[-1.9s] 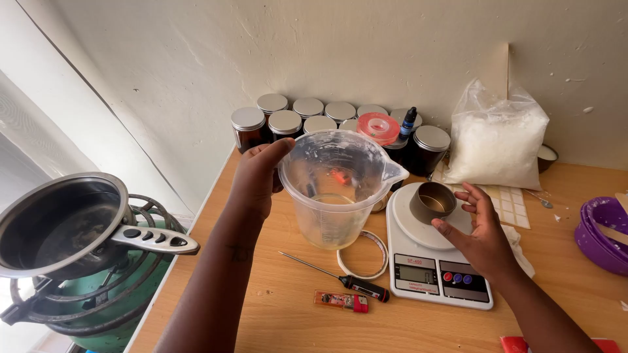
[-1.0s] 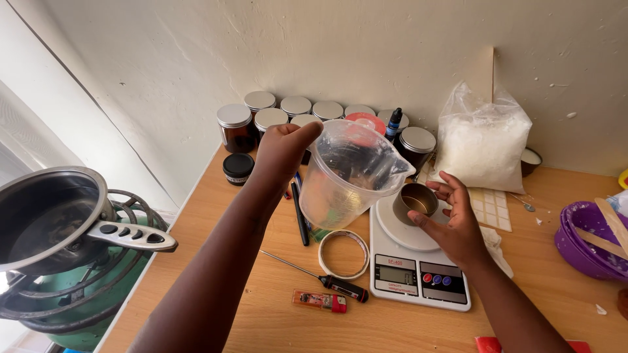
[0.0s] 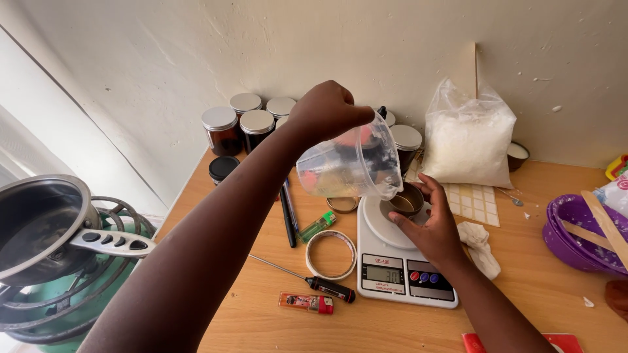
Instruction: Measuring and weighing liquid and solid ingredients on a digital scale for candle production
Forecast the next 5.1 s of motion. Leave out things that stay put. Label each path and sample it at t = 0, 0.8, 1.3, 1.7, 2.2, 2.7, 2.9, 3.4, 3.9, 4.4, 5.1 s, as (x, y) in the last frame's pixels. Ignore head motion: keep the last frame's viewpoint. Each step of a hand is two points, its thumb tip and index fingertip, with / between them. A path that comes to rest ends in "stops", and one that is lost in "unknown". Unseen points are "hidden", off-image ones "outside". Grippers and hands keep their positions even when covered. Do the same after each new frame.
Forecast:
clear plastic measuring jug: (350, 161) (361, 157) (372, 157) (379, 158) (378, 158) (378, 158) (377, 158) (378, 155) (383, 154) (390, 153) (397, 154)
left hand: (372, 117)/(345, 127) (390, 115)/(372, 118) (403, 122)/(391, 122) (412, 123)/(401, 123) (412, 125)/(402, 122) (414, 125)/(401, 120) (413, 124)/(402, 121) (413, 121)/(403, 118) (421, 123)/(407, 115) (428, 125)/(421, 115) (440, 125)/(434, 115)

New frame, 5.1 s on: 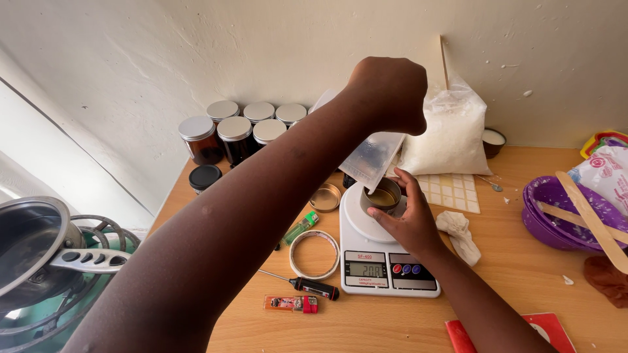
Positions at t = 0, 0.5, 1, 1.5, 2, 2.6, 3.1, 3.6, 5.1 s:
clear plastic measuring jug: (367, 150) (372, 145) (371, 140) (373, 141) (376, 142) (377, 142) (376, 140) (375, 139) (341, 174)
left hand: (405, 118)/(398, 108) (417, 129)/(417, 117) (428, 133)/(425, 130) (428, 143)/(424, 141) (428, 154)/(423, 147) (433, 159)/(424, 150) (432, 155)/(423, 145) (431, 155)/(424, 146) (359, 137)/(346, 145)

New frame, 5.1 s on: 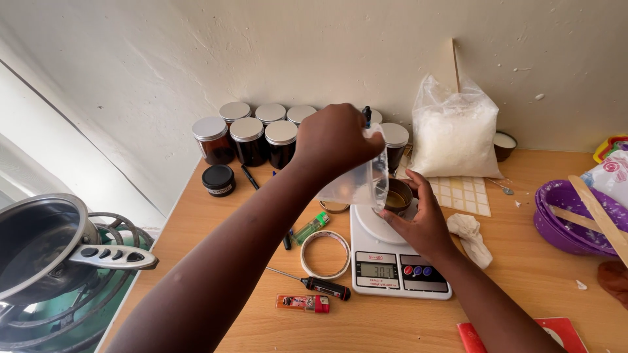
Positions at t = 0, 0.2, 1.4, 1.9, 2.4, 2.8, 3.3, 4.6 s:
clear plastic measuring jug: (353, 175) (343, 176) (330, 178) (209, 157) (202, 203) (212, 209) stops
gold tin lid: (334, 205) (334, 205) (334, 205) (334, 205) (334, 205) (334, 205) (334, 205) (297, 258)
left hand: (374, 138)/(359, 146) (355, 139)/(339, 151) (293, 147)/(283, 163) (150, 158)/(160, 188) (158, 218)/(179, 240) (172, 228)/(192, 242) (167, 260)/(127, 252) (248, 248)/(292, 266)
right hand: (386, 216)/(411, 171) (385, 215)/(411, 172) (384, 214)/(409, 173) (383, 214)/(409, 173) (383, 214)/(406, 174) (382, 215)/(406, 173) (373, 182)/(390, 145) (290, 282)/(292, 232)

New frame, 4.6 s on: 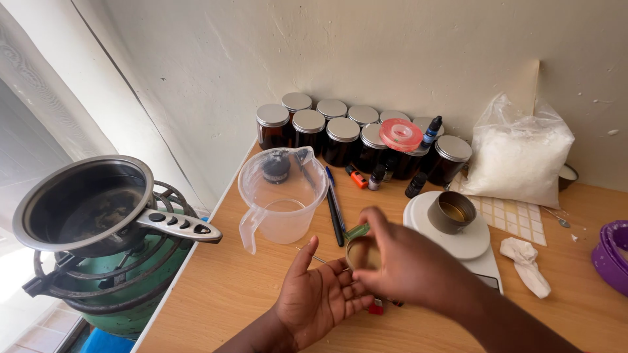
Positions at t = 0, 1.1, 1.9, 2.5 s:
gold tin lid: (364, 256) (359, 283) (352, 279) (352, 277)
crumpled white tissue: (525, 265) (529, 254) (495, 276) (545, 264)
left hand: (316, 238)/(358, 263) (310, 239)/(367, 252) (307, 238)/(360, 249) (307, 236)/(359, 247)
right hand: (357, 279)/(364, 230) (533, 265)/(533, 267) (498, 278)/(481, 257) (555, 231)/(543, 255)

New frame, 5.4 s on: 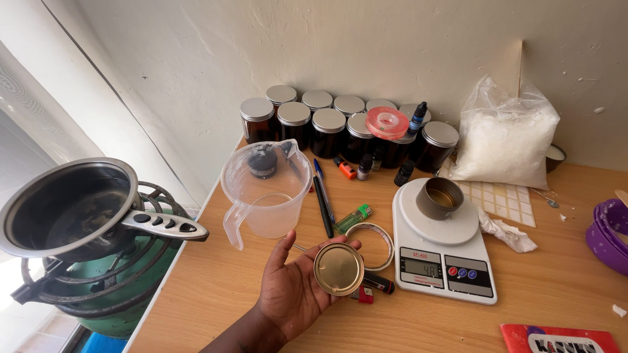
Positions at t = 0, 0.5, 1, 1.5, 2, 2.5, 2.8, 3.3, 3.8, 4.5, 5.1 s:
gold tin lid: (339, 269) (338, 272) (335, 264) (335, 264) (337, 266) (322, 252) (333, 260) (338, 263) (332, 256) (343, 266) (349, 278)
rust-brown cloth: hidden hidden (547, 231) (425, 234) (403, 248) (369, 331) (362, 305) (365, 307) (358, 345) (373, 322) (363, 314)
left hand: (294, 231)/(344, 240) (296, 233)/(344, 243) (291, 228)/(340, 237) (292, 228)/(341, 236) (294, 229)/(344, 237) (275, 219)/(326, 223) (289, 227)/(338, 233) (297, 234)/(337, 234) (294, 232)/(330, 228) (323, 251)/(342, 238) (342, 271)/(360, 254)

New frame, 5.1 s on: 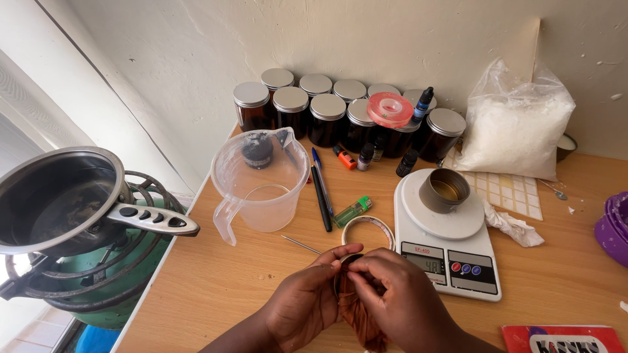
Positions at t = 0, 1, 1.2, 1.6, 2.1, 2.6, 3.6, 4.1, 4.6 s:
gold tin lid: (346, 274) (345, 274) (346, 275) (346, 274) (343, 271) (334, 257) (336, 260) (344, 265) (333, 259)
rust-brown cloth: (361, 312) (363, 315) (361, 320) (369, 328) (383, 326) hidden hidden hidden (414, 344)
left hand: (340, 266)/(359, 248) (337, 260)/(357, 244) (339, 262)/(358, 246) (336, 259)/(356, 247) (329, 252)/(348, 243) (329, 257)/(340, 227) (318, 242)/(339, 230) (326, 245)/(348, 234) (330, 272)/(335, 229)
right hand: (353, 277)/(346, 270) (354, 273)/(344, 269) (351, 282)/(336, 278) (351, 306)/(345, 303) (380, 321)/(375, 312) outside/(367, 351) (359, 308)/(339, 280) (355, 316)/(336, 267) (381, 263)/(384, 240)

